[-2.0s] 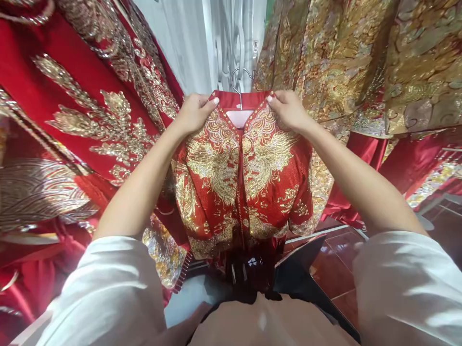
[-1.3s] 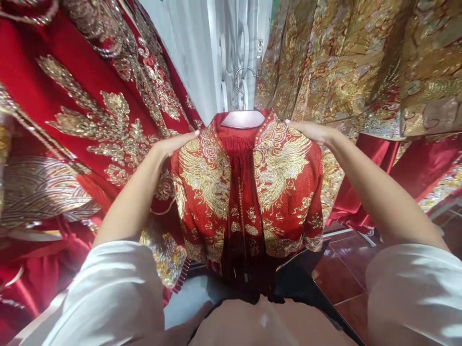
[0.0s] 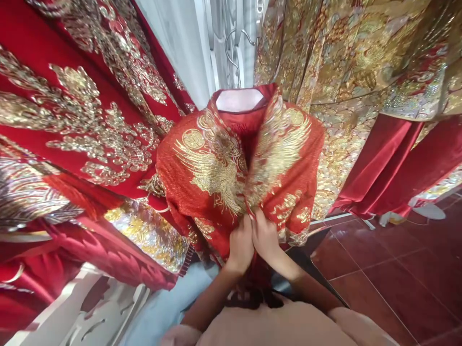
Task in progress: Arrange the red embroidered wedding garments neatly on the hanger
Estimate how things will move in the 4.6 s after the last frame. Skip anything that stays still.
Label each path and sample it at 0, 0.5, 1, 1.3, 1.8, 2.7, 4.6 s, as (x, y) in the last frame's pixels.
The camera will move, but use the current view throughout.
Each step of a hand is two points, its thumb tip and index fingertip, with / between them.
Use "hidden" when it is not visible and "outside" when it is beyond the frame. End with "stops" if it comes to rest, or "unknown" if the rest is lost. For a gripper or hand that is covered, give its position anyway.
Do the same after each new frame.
red jacket with gold phoenix embroidery: (244, 171) (242, 161) (245, 160) (245, 160) (243, 158) (242, 160) (242, 171)
left hand: (244, 229)/(249, 225) (225, 243)/(228, 243) (226, 242)/(224, 241) (240, 254)/(236, 249) (249, 249)/(244, 243) (249, 246)/(243, 242) (250, 232)/(251, 231)
right hand: (254, 224)/(248, 215) (278, 238)/(281, 230) (272, 240)/(275, 235) (269, 248)/(272, 245) (256, 252)/(262, 246) (253, 250)/(258, 256) (240, 224)/(244, 222)

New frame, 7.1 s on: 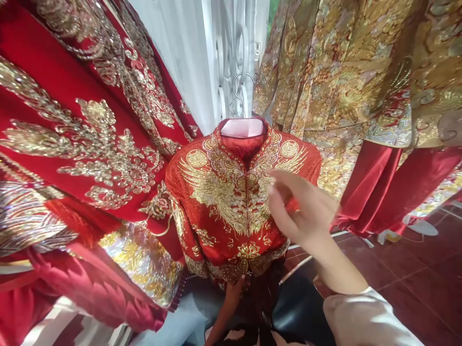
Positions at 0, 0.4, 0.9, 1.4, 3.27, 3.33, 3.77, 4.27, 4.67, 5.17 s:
red jacket with gold phoenix embroidery: hidden (244, 202) (244, 205) (243, 199) (326, 298) (314, 291) (307, 289) stops
red pleated skirt with gold trim: (243, 149) (243, 149) (243, 149) (243, 149) (244, 199) (243, 198) (246, 199) (245, 203) (249, 205) (249, 207)

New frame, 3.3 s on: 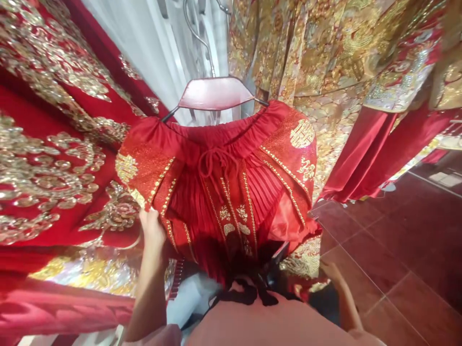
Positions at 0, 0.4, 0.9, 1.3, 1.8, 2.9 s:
red pleated skirt with gold trim: (227, 187) (232, 188) (231, 192) (235, 196) stops
left hand: (154, 205)/(151, 187) (211, 172)/(203, 170) (213, 249)/(215, 256) (227, 186)/(231, 167) (221, 200)/(213, 208) unknown
right hand: (321, 260)/(322, 268) (329, 223)/(327, 218) (237, 162)/(226, 153) (240, 172)/(225, 161) (238, 211)/(240, 214) (226, 194)/(226, 203)

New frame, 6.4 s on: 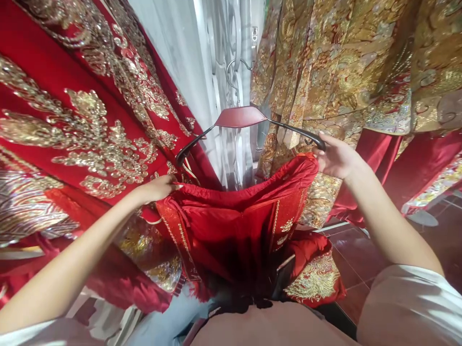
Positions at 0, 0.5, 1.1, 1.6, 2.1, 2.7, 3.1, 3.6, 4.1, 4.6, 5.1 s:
red pleated skirt with gold trim: (235, 226) (235, 210) (239, 209) (251, 199) (245, 194) (239, 198) (239, 196) (238, 194) (239, 192) (249, 189) (248, 185)
left hand: (177, 186)/(178, 188) (154, 127)/(149, 115) (244, 164)/(243, 146) (283, 123)/(268, 127) (268, 120)/(267, 124) (194, 153)/(196, 141) (194, 138)/(191, 148) (200, 124)/(191, 138) (196, 124)/(199, 133) (267, 122)/(267, 118) (269, 116)/(261, 120)
right hand: (314, 133)/(320, 145) (315, 134)/(320, 147) (301, 138)/(304, 150) (320, 138)/(324, 134) (270, 161)/(260, 165) (275, 132)/(273, 130) (270, 129)/(280, 136) (277, 123)/(277, 129) (274, 152)/(274, 151) (309, 132)/(314, 127) (325, 80)/(326, 67)

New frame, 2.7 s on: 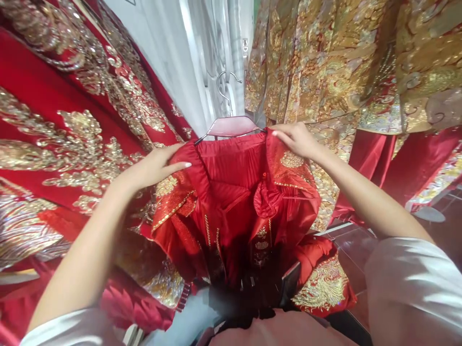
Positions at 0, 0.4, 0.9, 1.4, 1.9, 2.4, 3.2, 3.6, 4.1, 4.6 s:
red pleated skirt with gold trim: (237, 207) (237, 204) (236, 202) (237, 200) (247, 196) (247, 192) (232, 198) (233, 199) (232, 202) (236, 195)
left hand: (189, 164)/(191, 151) (189, 149)/(187, 159) (194, 134)/(186, 149) (189, 135)/(194, 143) (260, 129)/(261, 125) (263, 123)/(256, 127) (199, 138)/(198, 125) (193, 146)/(180, 160) (196, 154)/(198, 133) (193, 127)/(192, 144)
right hand: (269, 138)/(267, 136) (264, 135)/(274, 141) (270, 130)/(271, 134) (270, 158)/(270, 157) (303, 136)/(308, 131) (314, 86)/(314, 73) (294, 158)/(296, 162) (302, 150)/(309, 144) (287, 143)/(283, 133) (256, 116)/(263, 127)

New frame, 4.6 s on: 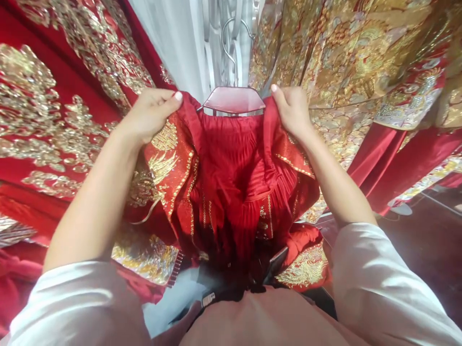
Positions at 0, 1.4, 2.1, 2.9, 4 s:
left hand: (188, 95)/(186, 119) (230, 241)/(226, 236) (239, 236)/(242, 239) (237, 235)/(240, 234) (237, 239)/(241, 237)
right hand: (266, 91)/(271, 107) (236, 230)/(234, 234) (244, 232)/(243, 236) (241, 222)/(240, 227) (240, 231)/(241, 235)

